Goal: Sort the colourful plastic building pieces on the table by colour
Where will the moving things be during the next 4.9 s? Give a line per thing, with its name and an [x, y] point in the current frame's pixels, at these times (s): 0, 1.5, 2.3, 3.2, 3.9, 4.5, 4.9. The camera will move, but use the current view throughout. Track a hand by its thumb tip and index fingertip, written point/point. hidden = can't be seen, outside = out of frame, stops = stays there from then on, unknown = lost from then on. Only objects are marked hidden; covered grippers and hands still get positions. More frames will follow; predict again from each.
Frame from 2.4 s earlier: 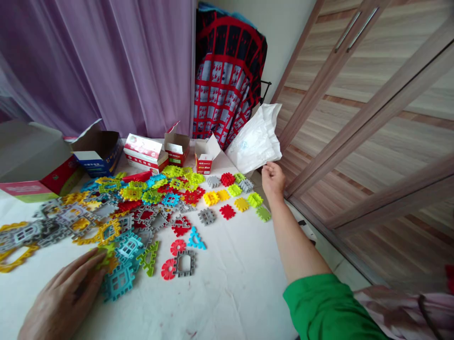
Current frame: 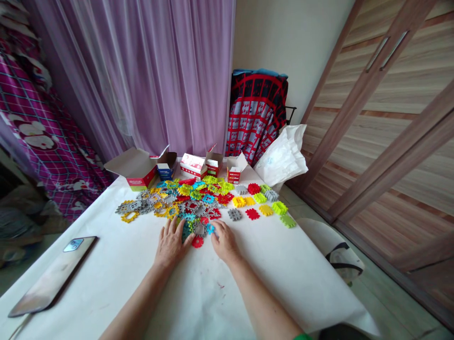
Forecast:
grey square frame piece: [200, 230] [200, 230] [200, 230] [200, 230] [214, 220] [220, 229] [220, 233]
left hand: [191, 233]/[184, 220] [192, 230]/[190, 218] [191, 233]/[190, 221] [178, 232]/[176, 226] [181, 234]/[181, 224] stops
right hand: [214, 233]/[208, 222] [214, 211]/[210, 211] [215, 216]/[211, 223] [206, 231]/[206, 221] [212, 222]/[211, 218] [219, 229]/[216, 223] [219, 238]/[212, 223]

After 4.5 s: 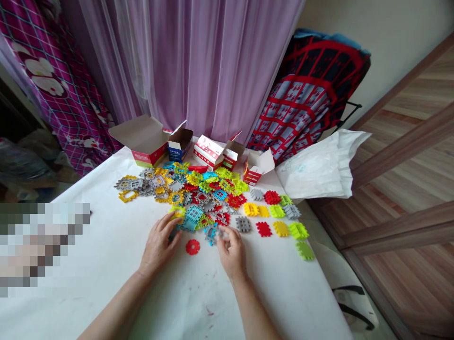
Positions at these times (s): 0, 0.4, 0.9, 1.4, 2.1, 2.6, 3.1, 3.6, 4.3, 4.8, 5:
grey square frame piece: [222, 234] [220, 238] [223, 238] [252, 237] [254, 232] [308, 215] [300, 212] [298, 211] [301, 208] [256, 231] [252, 231]
right hand: [220, 237]/[219, 228] [218, 245]/[214, 226] [217, 244]/[226, 223] [244, 234]/[261, 222] [244, 228]/[259, 218] [299, 214]/[320, 208] [296, 212]/[313, 205] [294, 211]/[311, 205] [296, 209]/[315, 202] [246, 228]/[264, 216] [244, 228]/[260, 216]

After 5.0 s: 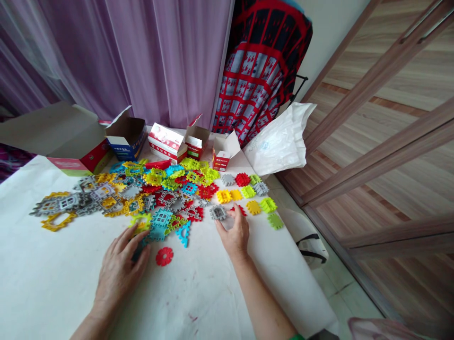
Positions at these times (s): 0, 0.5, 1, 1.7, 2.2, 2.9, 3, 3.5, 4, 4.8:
grey square frame piece: [227, 221] [227, 220] [225, 221] [225, 221] [225, 221] [217, 214] stops
left hand: [146, 247]/[148, 232] [146, 247]/[149, 233] [147, 247]/[150, 233] [146, 248]/[150, 233] [147, 246]/[151, 232] [149, 245]/[153, 233] [149, 245]/[153, 233] [148, 246]/[154, 234] [143, 247]/[148, 240] [118, 207]/[120, 198]
right hand: [219, 219]/[233, 203] [218, 220]/[231, 205] [218, 220]/[230, 205] [217, 220]/[229, 205] [218, 222]/[229, 206] [212, 239]/[207, 234] [204, 241]/[198, 238] [193, 242]/[186, 243] [183, 221]/[177, 221] [184, 224]/[179, 225]

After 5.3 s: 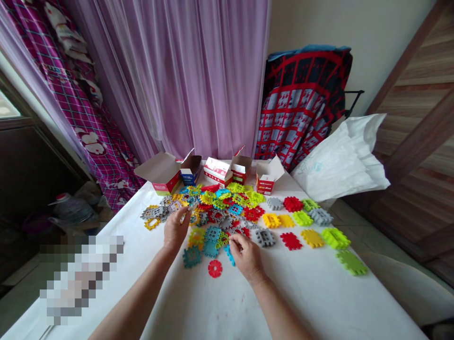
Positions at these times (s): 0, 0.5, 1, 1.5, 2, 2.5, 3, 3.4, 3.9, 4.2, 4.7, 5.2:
grey round gear piece: [185, 216] [218, 229] [218, 229] [218, 228] [263, 211] [275, 200] stops
left hand: [190, 212]/[191, 209] [193, 228]/[194, 222] [178, 228]/[181, 222] [179, 227]/[182, 222] [180, 228]/[183, 223] [182, 229]/[184, 224] stops
right hand: [232, 240]/[227, 240] [235, 238]/[230, 237] [223, 237]/[223, 222] [221, 236]/[222, 225] [264, 217]/[271, 214] [279, 202]/[283, 201] [276, 202]/[281, 203] [277, 203]/[280, 202] [285, 207]/[273, 195] [283, 208]/[271, 198] stops

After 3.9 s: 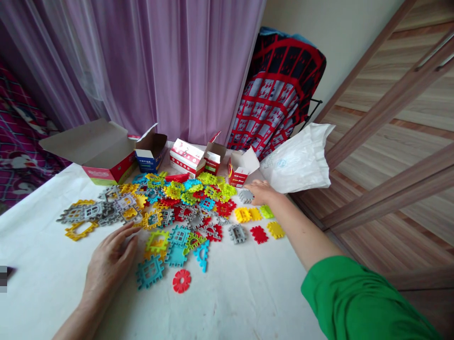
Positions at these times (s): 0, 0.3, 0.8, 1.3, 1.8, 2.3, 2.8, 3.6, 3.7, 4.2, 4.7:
heap of colourful building pieces: [157, 208] [157, 208] [157, 208] [157, 208] [157, 208] [157, 208] [157, 208] [157, 208] [157, 208] [157, 208] [172, 206]
left hand: [136, 237]/[139, 230] [137, 238]/[140, 230] [136, 237]/[140, 230] [136, 238]/[139, 230] [136, 237]/[140, 230] [136, 237]/[141, 229] [136, 236]/[140, 227] [138, 241]/[146, 235] [139, 241]/[145, 236] [91, 214]/[95, 205] [116, 199]/[115, 194]
right hand: [254, 201]/[243, 189] [252, 202]/[241, 192] [251, 203]/[239, 190] [251, 202]/[240, 193] [251, 203]/[240, 193] [256, 196]/[246, 187] [228, 236]/[220, 232] [227, 245]/[221, 239] [228, 245]/[221, 239] [223, 235]/[216, 229] [205, 178]/[210, 174]

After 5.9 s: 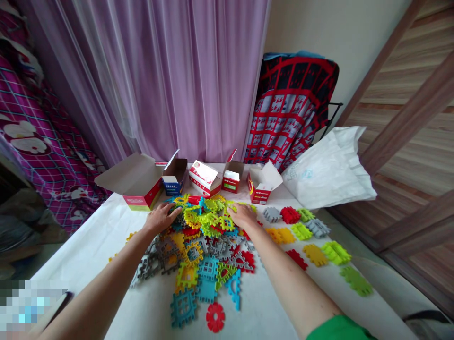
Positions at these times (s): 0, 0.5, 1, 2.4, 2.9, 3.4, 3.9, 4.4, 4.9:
grey square window piece: hidden hidden [230, 279] [234, 264] [232, 264] [233, 267] [234, 265] [239, 258] [232, 269]
heap of colourful building pieces: [200, 234] [194, 243] [196, 247] [193, 243] stops
left hand: [180, 209]/[176, 205] [169, 232]/[167, 220] [183, 291]/[167, 254] [145, 269]/[141, 253] [148, 269]/[145, 253] stops
right hand: [229, 208]/[232, 208] [222, 221]/[221, 221] [240, 259]/[231, 254] [246, 272]/[234, 255] [240, 276]/[229, 252] [230, 277]/[233, 260] [232, 274]/[234, 258] [240, 269]/[241, 250] [229, 278]/[233, 257]

